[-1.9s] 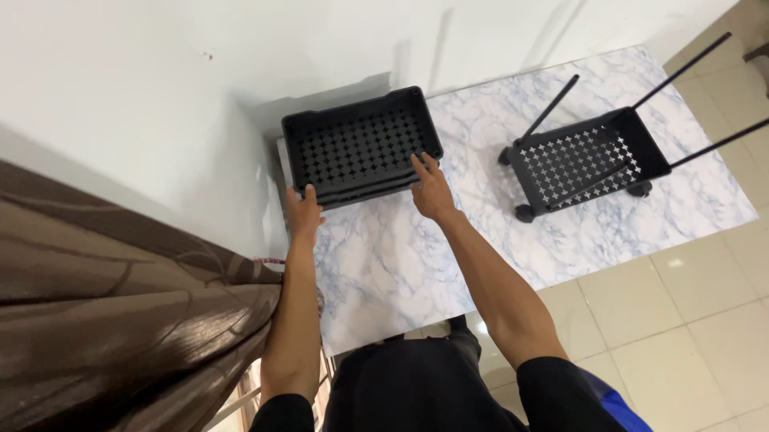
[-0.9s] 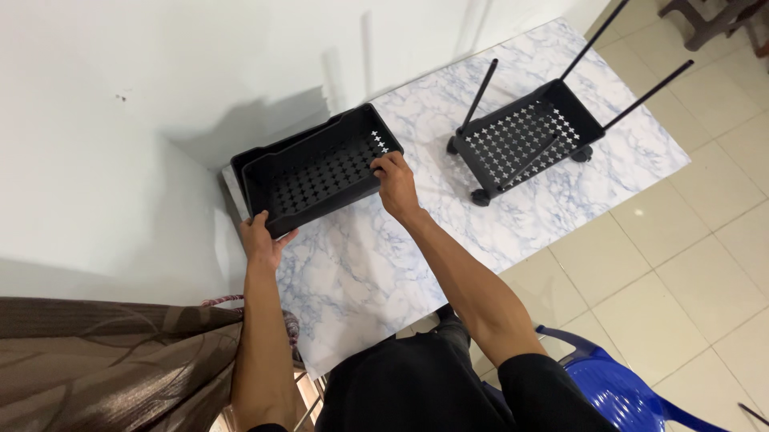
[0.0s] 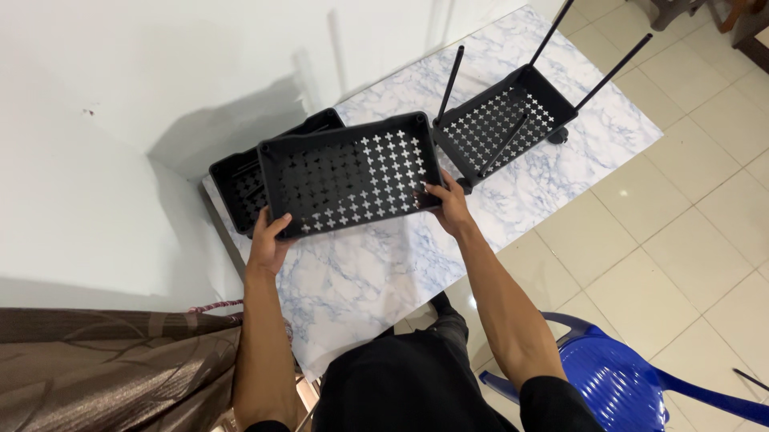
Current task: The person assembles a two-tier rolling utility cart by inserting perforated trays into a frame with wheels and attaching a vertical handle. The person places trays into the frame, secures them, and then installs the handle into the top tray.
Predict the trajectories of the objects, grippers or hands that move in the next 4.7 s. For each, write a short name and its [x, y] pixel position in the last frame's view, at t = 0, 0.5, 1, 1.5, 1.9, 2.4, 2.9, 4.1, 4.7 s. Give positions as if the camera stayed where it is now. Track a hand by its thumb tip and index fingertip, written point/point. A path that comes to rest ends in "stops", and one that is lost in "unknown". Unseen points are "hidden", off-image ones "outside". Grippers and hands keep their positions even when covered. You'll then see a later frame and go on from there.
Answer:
black perforated tray: [351, 175] [361, 197] [373, 195] [404, 234] [428, 242] [466, 253] [474, 255] [493, 268] [484, 280]
left hand: [287, 215]/[283, 201] [273, 189]/[276, 184] [280, 184]/[298, 184] [310, 220]/[322, 225] [351, 269]/[368, 283] [393, 279]/[386, 271] [405, 274]/[402, 275] [403, 280]/[409, 301] [404, 296]/[398, 284]
right hand: [429, 188]/[428, 166] [457, 184]/[442, 161] [493, 177]/[466, 155] [521, 181]/[485, 170] [551, 182]/[503, 182] [564, 194]/[517, 204] [541, 213]/[526, 221] [556, 213]/[536, 217] [562, 242]/[533, 209]

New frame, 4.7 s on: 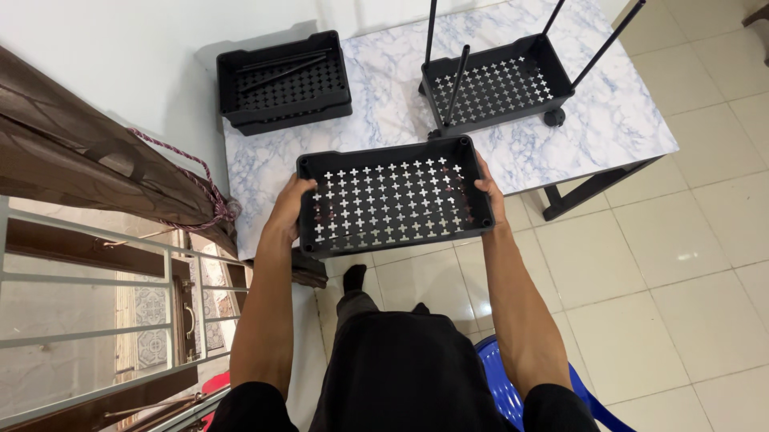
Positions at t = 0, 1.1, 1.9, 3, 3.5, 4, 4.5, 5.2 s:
black perforated tray: [394, 197] [346, 151] [289, 77] [277, 58] stops
left hand: [313, 181]/[317, 174] [282, 184]/[269, 173] [217, 92]/[218, 92] [210, 72]/[212, 75] [214, 73]/[191, 70] [382, 103]/[369, 79] [458, 107]/[436, 92] [458, 101]/[451, 102]
right hand: [479, 184]/[469, 150] [415, 163]/[410, 154] [350, 75]/[352, 69] [329, 50]/[335, 45] [345, 64]/[353, 66] [430, 129]/[428, 137] [554, 107]/[563, 114] [567, 65]/[565, 67]

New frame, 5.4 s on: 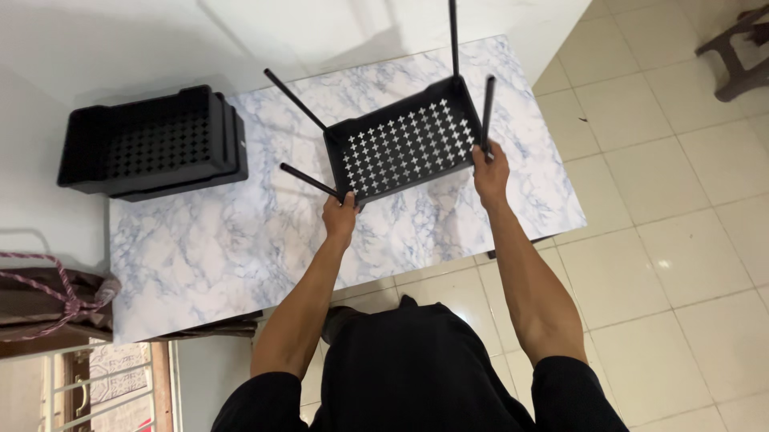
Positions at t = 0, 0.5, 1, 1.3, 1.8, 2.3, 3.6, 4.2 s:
black wheeled cart base with four poles: [404, 143] [436, 120] [441, 119] [437, 120] [437, 123] [430, 123] [418, 135] [418, 135]
left hand: [351, 194]/[349, 190] [382, 184]/[387, 184] [413, 196]/[422, 201] [419, 197]/[425, 202] [425, 198]/[428, 201] [392, 214]/[396, 214] [149, 206]/[157, 205] [82, 192]/[59, 180]
right hand: [475, 147]/[478, 142] [489, 118]/[503, 97] [451, 135]/[464, 104] [434, 142]/[447, 114] [430, 144]/[441, 116] [430, 155]/[447, 126] [256, 228]/[259, 221] [216, 179]/[238, 174]

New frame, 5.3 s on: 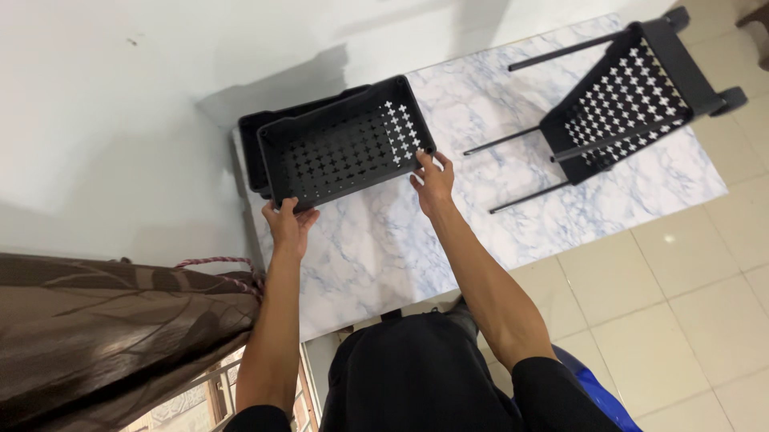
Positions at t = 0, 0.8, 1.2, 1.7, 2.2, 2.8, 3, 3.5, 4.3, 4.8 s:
black perforated tray: [346, 144] [443, 129] [473, 127] [472, 140] [478, 139] [486, 133] [499, 133] [504, 130] stops
black wheeled cart base with four poles: [625, 102] [625, 102] [625, 102] [625, 102] [625, 102] [642, 104] [648, 104] [643, 101] [636, 100] [635, 102]
left hand: [293, 202]/[279, 198] [399, 214]/[395, 208] [418, 211]/[421, 204] [430, 180]/[433, 172] [484, 145]/[481, 172] [502, 148]/[499, 148] [515, 146]/[511, 144] [511, 134]/[514, 145] [508, 127]/[512, 135] [509, 126]/[515, 129]
right hand: [420, 155]/[433, 153] [489, 140]/[502, 133] [514, 147]/[540, 133] [459, 182]/[502, 163] [462, 190]/[507, 162] [586, 150]/[589, 141] [583, 161]/[582, 149] [577, 149]/[569, 143] [570, 146]/[563, 140] [568, 144]/[559, 137]

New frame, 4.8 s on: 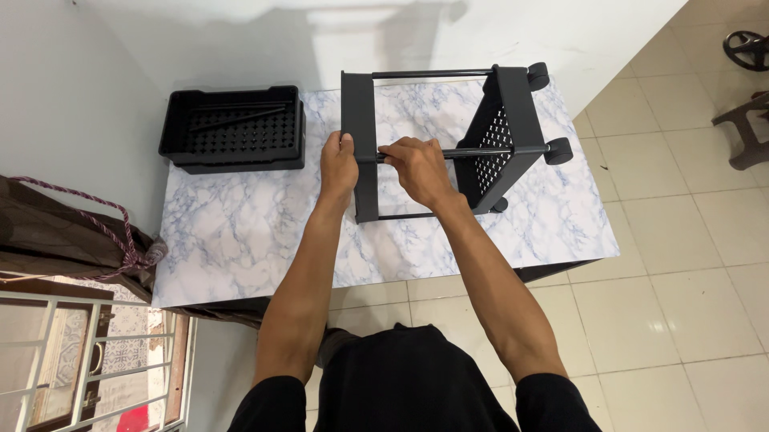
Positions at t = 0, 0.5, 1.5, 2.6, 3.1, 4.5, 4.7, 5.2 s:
black perforated tray: [361, 139] [358, 139] [360, 138] [360, 140] [362, 138] [379, 131] stops
black wheeled cart base with four poles: [500, 142] [500, 140] [503, 140] [504, 140] [505, 141] [514, 108] [514, 106] [509, 104]
left hand: [346, 134]/[358, 141] [345, 134]/[357, 138] [347, 134]/[358, 140] [348, 134]/[356, 137] [349, 135]/[356, 137] [369, 69]/[349, 58] [367, 67]/[347, 57] [360, 63]/[341, 65]
right hand: [387, 158]/[382, 151] [386, 159]/[381, 153] [388, 158]/[382, 152] [385, 157]/[383, 151] [385, 157]/[383, 154] [395, 69]/[393, 68] [388, 71]/[384, 67] [380, 71]/[373, 66]

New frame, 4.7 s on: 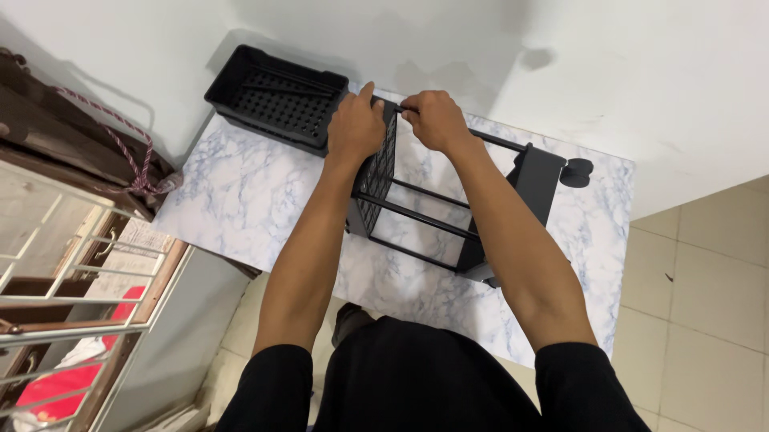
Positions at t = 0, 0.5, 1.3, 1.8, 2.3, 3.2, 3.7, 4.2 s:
black perforated tray: [373, 168] [368, 166] [363, 174] [370, 179] [370, 184] [368, 183] stops
black wheeled cart base with four poles: [519, 211] [514, 207] [513, 224] [518, 237] [514, 245] [511, 246] [506, 245] [504, 244]
left hand: [381, 103]/[368, 84] [373, 97]/[359, 89] [346, 154]/[337, 139] [354, 165]/[355, 181] stops
right hand: [405, 114]/[405, 107] [397, 111]/[393, 102] [374, 194]/[379, 193] [377, 214]/[378, 202] [377, 214]/[377, 206] [373, 211]/[377, 204] stops

